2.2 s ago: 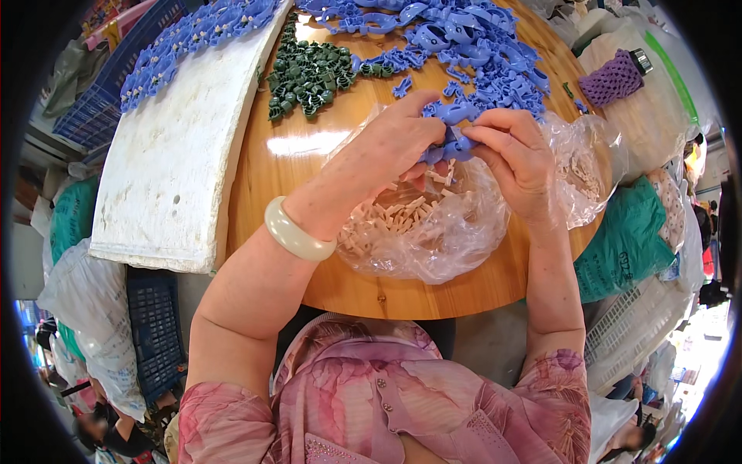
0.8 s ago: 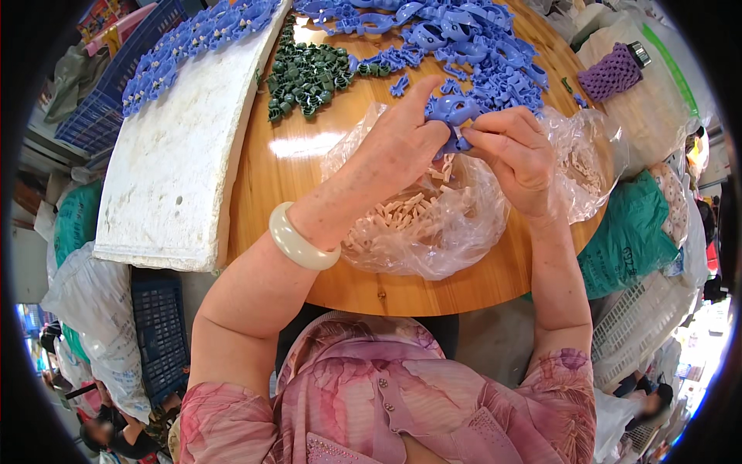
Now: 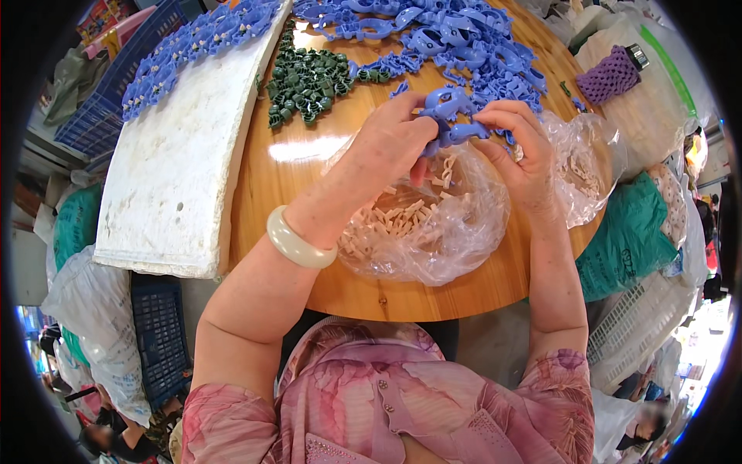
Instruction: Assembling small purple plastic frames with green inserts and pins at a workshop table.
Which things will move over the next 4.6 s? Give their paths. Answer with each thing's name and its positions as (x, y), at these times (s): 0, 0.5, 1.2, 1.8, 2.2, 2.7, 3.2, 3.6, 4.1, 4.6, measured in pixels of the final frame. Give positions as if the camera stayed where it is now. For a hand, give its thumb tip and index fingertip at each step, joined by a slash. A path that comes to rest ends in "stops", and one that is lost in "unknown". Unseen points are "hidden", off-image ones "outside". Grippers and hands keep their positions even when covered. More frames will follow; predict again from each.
purple plastic frame with green insert: (446, 114) (447, 117) (450, 97) (491, 123) (477, 128) (475, 119) (477, 125) (476, 131) (477, 127) (491, 142)
small purple plastic clip piece: (467, 132) (481, 122) (474, 169) (476, 176) stops
left hand: (434, 127)/(437, 111) (433, 123)/(448, 123) (429, 120)/(437, 96) (446, 139)/(489, 108) (438, 120)/(444, 99) (445, 128)/(451, 107) (457, 143)/(462, 113) (455, 153)/(466, 119) (452, 145)/(455, 113) (460, 125)/(468, 124)
right hand: (476, 142)/(481, 118) (496, 137)/(496, 112) (476, 154)/(463, 150) (513, 120)/(491, 105) (505, 125)/(490, 109) (507, 126)/(520, 103) (483, 144)/(484, 130) (482, 145)/(486, 136) (521, 123)/(532, 107) (508, 125)/(509, 113)

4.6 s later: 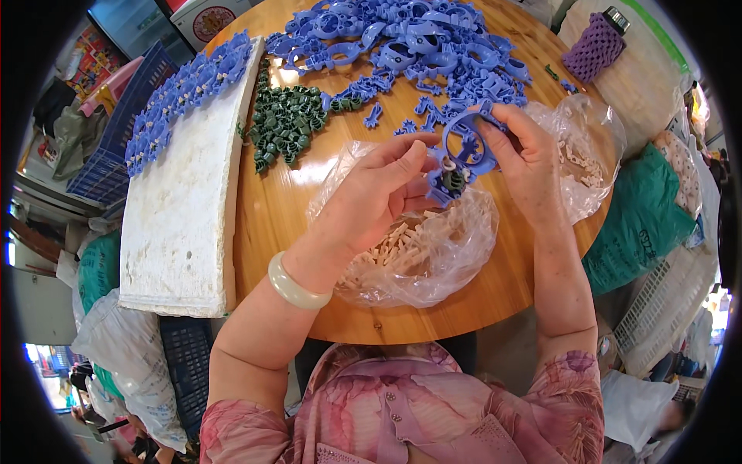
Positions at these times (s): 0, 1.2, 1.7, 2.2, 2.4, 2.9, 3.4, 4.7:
purple plastic frame with green insert: (463, 153) (426, 132) (431, 131) (429, 134) (431, 135) (433, 136) (426, 135) (425, 134)
left hand: (422, 145)/(438, 139) (405, 153)/(413, 91) (418, 168)/(410, 83) (411, 161)/(411, 86) (417, 165)/(414, 86) (417, 165)/(417, 91) (406, 161)/(410, 86) (396, 150)/(411, 93)
right hand: (480, 131)/(479, 117) (449, 170)/(454, 157) (442, 177)/(447, 168) (443, 178)/(447, 175) (441, 179)/(447, 175) (445, 177)/(449, 169) (438, 182)/(443, 166) (476, 150)/(480, 145)

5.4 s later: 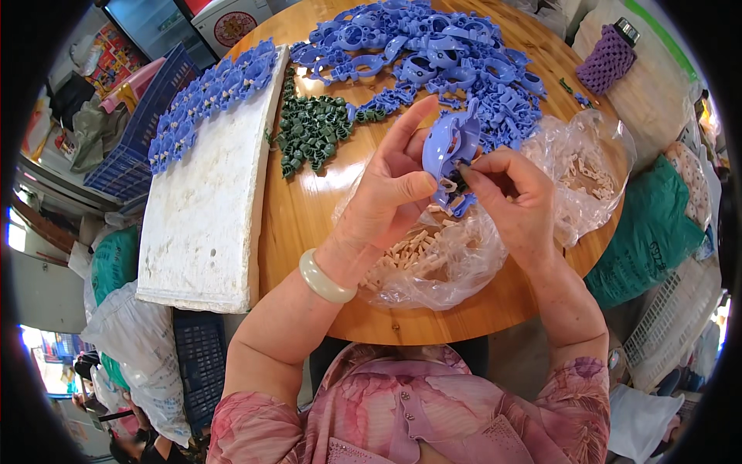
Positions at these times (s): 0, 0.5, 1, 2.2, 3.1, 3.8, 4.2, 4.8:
purple plastic frame with green insert: (451, 153) (451, 164) (473, 173) (469, 174) (453, 146) (455, 148) (460, 175) (469, 141)
left hand: (437, 181)/(434, 103) (421, 167)/(449, 116) (435, 155)/(457, 141) (441, 157)/(446, 142) (434, 152)/(430, 123) (437, 158)/(436, 130) (426, 145)/(438, 145) (462, 202)/(478, 160)
right hand: (467, 177)/(471, 172) (500, 150)/(502, 132) (493, 154)/(488, 127) (502, 158)/(497, 126) (470, 180)/(472, 169) (465, 179)/(467, 170) (487, 151)/(484, 125) (496, 139)/(490, 122)

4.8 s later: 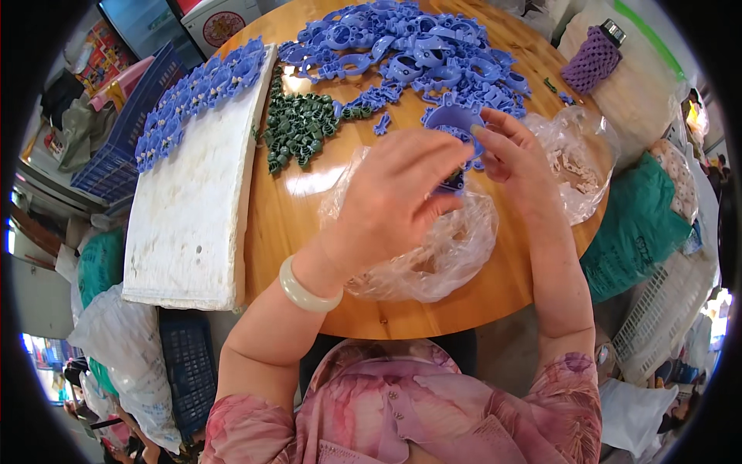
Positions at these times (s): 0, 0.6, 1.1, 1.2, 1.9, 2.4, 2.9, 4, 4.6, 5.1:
purple plastic frame with green insert: (453, 133) (457, 126) (452, 147) (436, 140) (423, 132) (399, 119) (413, 126) (413, 130) (414, 131) (425, 138)
small purple plastic clip piece: (449, 198) (449, 198) (449, 198) (449, 198) (449, 198) (444, 200) (449, 157) (449, 160) (453, 159) (434, 159)
left hand: (447, 191)/(462, 149) (438, 185)/(471, 148) (421, 175)/(445, 132) (414, 162)/(423, 121) (399, 139)/(414, 113) (377, 124)/(389, 101) (393, 136)/(403, 109) (397, 140)/(404, 115) (402, 141)/(407, 116) (413, 149)/(424, 126)
right hand: (480, 131)/(474, 116) (482, 128)/(474, 120) (475, 133)/(471, 145) (470, 134)/(467, 140) (463, 138)/(457, 137) (460, 203)/(448, 189) (458, 176)/(445, 147) (451, 170)/(443, 146) (453, 168)/(442, 155) (445, 164)/(442, 147)

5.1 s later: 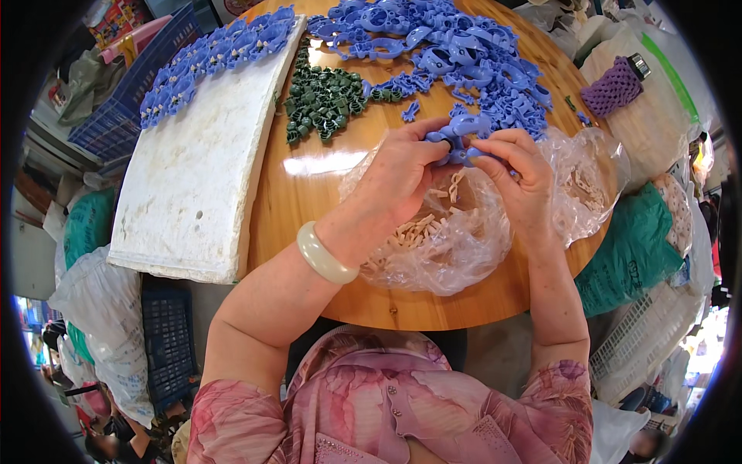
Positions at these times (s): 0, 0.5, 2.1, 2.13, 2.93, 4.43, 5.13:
small purple plastic clip piece: (470, 154) (466, 153) (453, 164) (452, 164) (452, 162) (450, 162) (464, 161)
left hand: (447, 141)/(458, 121) (442, 144)/(457, 128) (448, 145)/(439, 128) (447, 145)/(438, 127) (445, 150)/(431, 120) (436, 143)/(423, 112) (437, 136)/(448, 88)
right hand: (476, 161)/(476, 144) (478, 160)/(476, 141) (477, 175)/(470, 154) (477, 174)/(470, 153) (472, 177)/(469, 156) (464, 176)/(461, 156) (487, 155)/(491, 115)

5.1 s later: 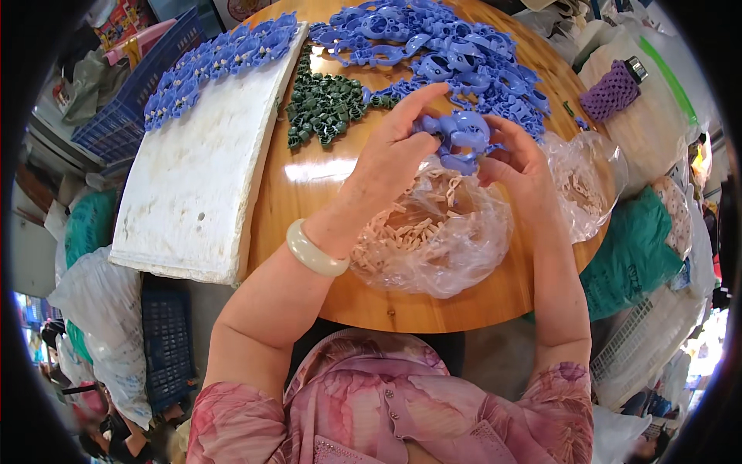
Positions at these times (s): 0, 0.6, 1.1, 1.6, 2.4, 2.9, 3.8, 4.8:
purple plastic frame with green insert: (460, 137) (465, 143) (472, 132) (469, 129) (199, 80) (207, 85) hidden hidden
purple plastic frame: hidden hidden hidden hidden hidden hidden (439, 72) (521, 121)
left hand: (433, 140)/(444, 94) (437, 152)/(463, 104) (442, 154)/(453, 112) (436, 145)/(445, 92) (202, 91)/(187, 81) (211, 99)/(197, 93) (423, 94)/(425, 82) (511, 128)/(520, 117)
right hand: (484, 159)/(487, 120) (490, 161)/(502, 133) (507, 154)/(511, 134) (512, 148)/(523, 104) (501, 154)/(489, 136) (499, 155)/(486, 140) (507, 142)/(502, 126) (519, 125)/(511, 116)

